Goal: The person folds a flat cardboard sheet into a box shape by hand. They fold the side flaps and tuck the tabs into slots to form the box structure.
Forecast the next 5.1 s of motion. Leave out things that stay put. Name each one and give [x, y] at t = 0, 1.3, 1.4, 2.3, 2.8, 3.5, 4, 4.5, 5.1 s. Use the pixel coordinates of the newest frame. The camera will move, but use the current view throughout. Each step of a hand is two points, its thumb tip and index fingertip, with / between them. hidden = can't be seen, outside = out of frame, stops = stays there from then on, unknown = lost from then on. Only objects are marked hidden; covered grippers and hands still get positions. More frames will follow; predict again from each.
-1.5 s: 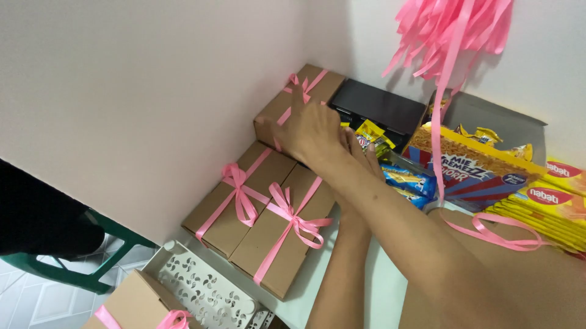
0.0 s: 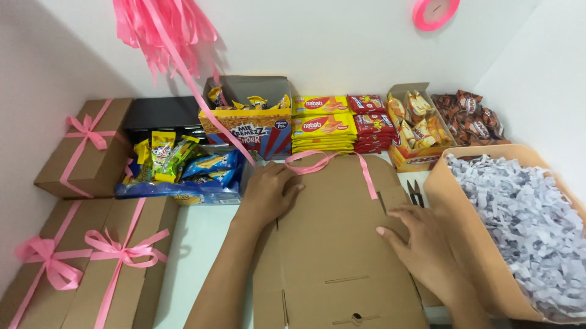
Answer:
flat brown cardboard box blank: [334, 242] [334, 242] [334, 242] [334, 242] [334, 242] [335, 236] [338, 233] [343, 235] [344, 231]
left hand: [301, 187]/[296, 178] [299, 166]/[287, 159] [300, 170]/[296, 156] [173, 138]/[152, 127] [282, 175]/[277, 175] [281, 173]/[266, 172] [280, 164]/[264, 158] [275, 159]/[271, 149] [310, 181]/[305, 179]
right hand: [382, 230]/[389, 216] [386, 225]/[385, 214] [375, 199]/[380, 188] [360, 196]/[372, 178] [345, 203]/[359, 151] [356, 199]/[369, 146] [367, 161]/[376, 136] [383, 150]/[383, 136] [372, 151]/[375, 138]

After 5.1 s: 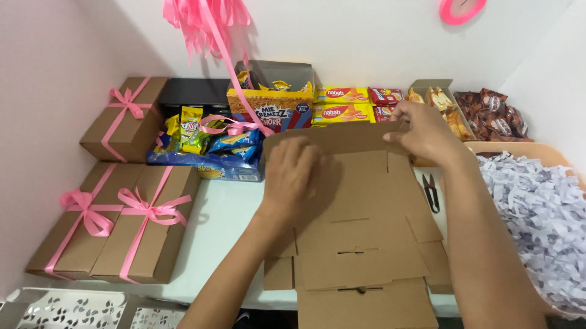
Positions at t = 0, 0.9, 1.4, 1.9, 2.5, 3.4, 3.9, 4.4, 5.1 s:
flat brown cardboard box blank: [350, 203] [344, 213] [354, 228] [348, 233] [351, 234] [351, 234] [345, 233] [348, 232] [347, 229]
left hand: [321, 157]/[317, 155] [371, 248]/[365, 230] [355, 254]/[356, 255] [318, 238]/[315, 222] [310, 239]/[314, 219] [310, 239]/[317, 225] [312, 239]/[316, 219] stops
right hand: [385, 138]/[390, 126] [400, 226]/[371, 206] [366, 274]/[371, 220] [369, 240]/[389, 191] [287, 213]/[292, 185] [300, 206]/[312, 177] [359, 213]/[373, 180] [302, 205]/[314, 179] [363, 199]/[382, 174]

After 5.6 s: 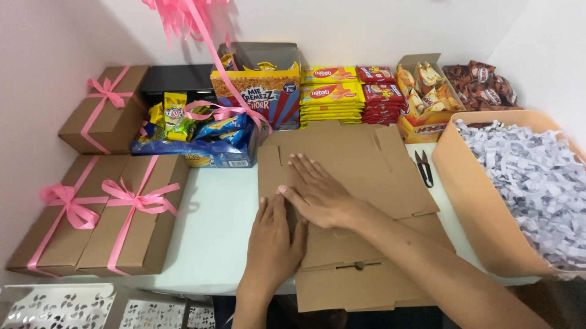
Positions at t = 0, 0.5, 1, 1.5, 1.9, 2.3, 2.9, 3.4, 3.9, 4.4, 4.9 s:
left hand: [302, 219]/[285, 190] [304, 221]/[287, 189] [302, 220]/[281, 188] [303, 221]/[276, 184] [298, 220]/[280, 185] [301, 222]/[276, 187] [299, 219]/[273, 186] [300, 213]/[274, 178] [297, 211]/[269, 175] stops
right hand: [282, 186]/[290, 160] [359, 178]/[377, 155] [283, 187]/[287, 164] [336, 183]/[352, 154] [276, 192]/[278, 166] [359, 184]/[372, 155] [297, 188]/[301, 162] [345, 177]/[364, 149] [276, 190]/[284, 161] [341, 183]/[354, 154] [284, 188]/[284, 164]

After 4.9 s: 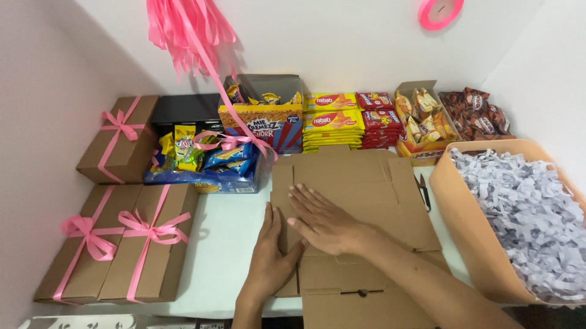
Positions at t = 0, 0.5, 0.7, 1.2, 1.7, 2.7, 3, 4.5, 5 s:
right hand: [290, 220]/[289, 194] [354, 216]/[374, 187] [302, 220]/[315, 187] [341, 209]/[349, 180] [292, 212]/[311, 184] [304, 212]/[321, 183] [275, 221]/[279, 195] [357, 210]/[363, 181] [310, 220]/[320, 183]

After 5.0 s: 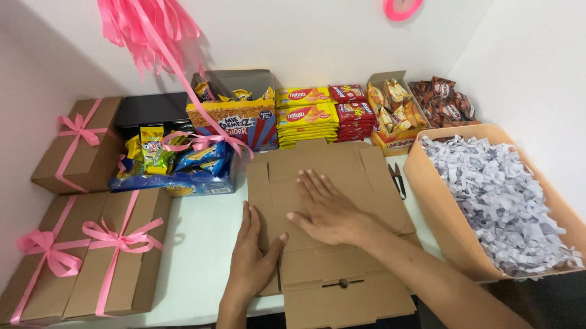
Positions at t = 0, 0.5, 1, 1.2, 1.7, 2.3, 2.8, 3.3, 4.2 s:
flat brown cardboard box blank: [328, 228] [327, 225] [328, 233] [328, 231] [325, 231] [325, 225] [323, 204] stops
left hand: [283, 235]/[250, 206] [281, 235]/[249, 206] [280, 234]/[246, 203] [258, 227]/[238, 202] [260, 225]/[241, 203] [281, 250]/[268, 204] [271, 176]/[259, 185] [271, 175]/[252, 156] [283, 177]/[284, 167]
right hand: [288, 215]/[297, 178] [294, 212]/[298, 181] [396, 202]/[375, 186] [407, 242]/[387, 197] [367, 250]/[371, 188] [370, 213]/[370, 199] [352, 163]/[365, 140] [353, 161]/[357, 139] [304, 173]/[319, 155]

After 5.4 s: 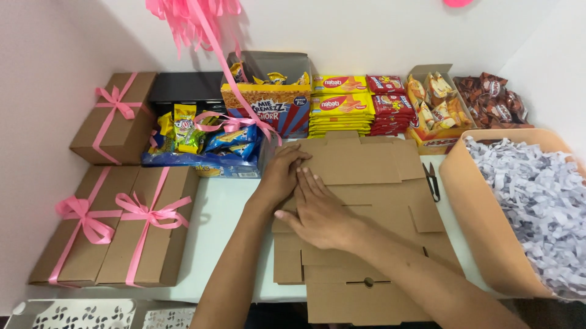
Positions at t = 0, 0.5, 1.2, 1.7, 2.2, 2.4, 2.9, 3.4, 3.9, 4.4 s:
right hand: [276, 209]/[297, 185] [350, 188]/[376, 175] [340, 205]/[353, 182] [333, 200]/[355, 177] [321, 209]/[328, 185] [371, 199]/[386, 182] [303, 199]/[320, 179] [367, 195]/[379, 181] [297, 201]/[310, 180] [369, 197]/[378, 180]

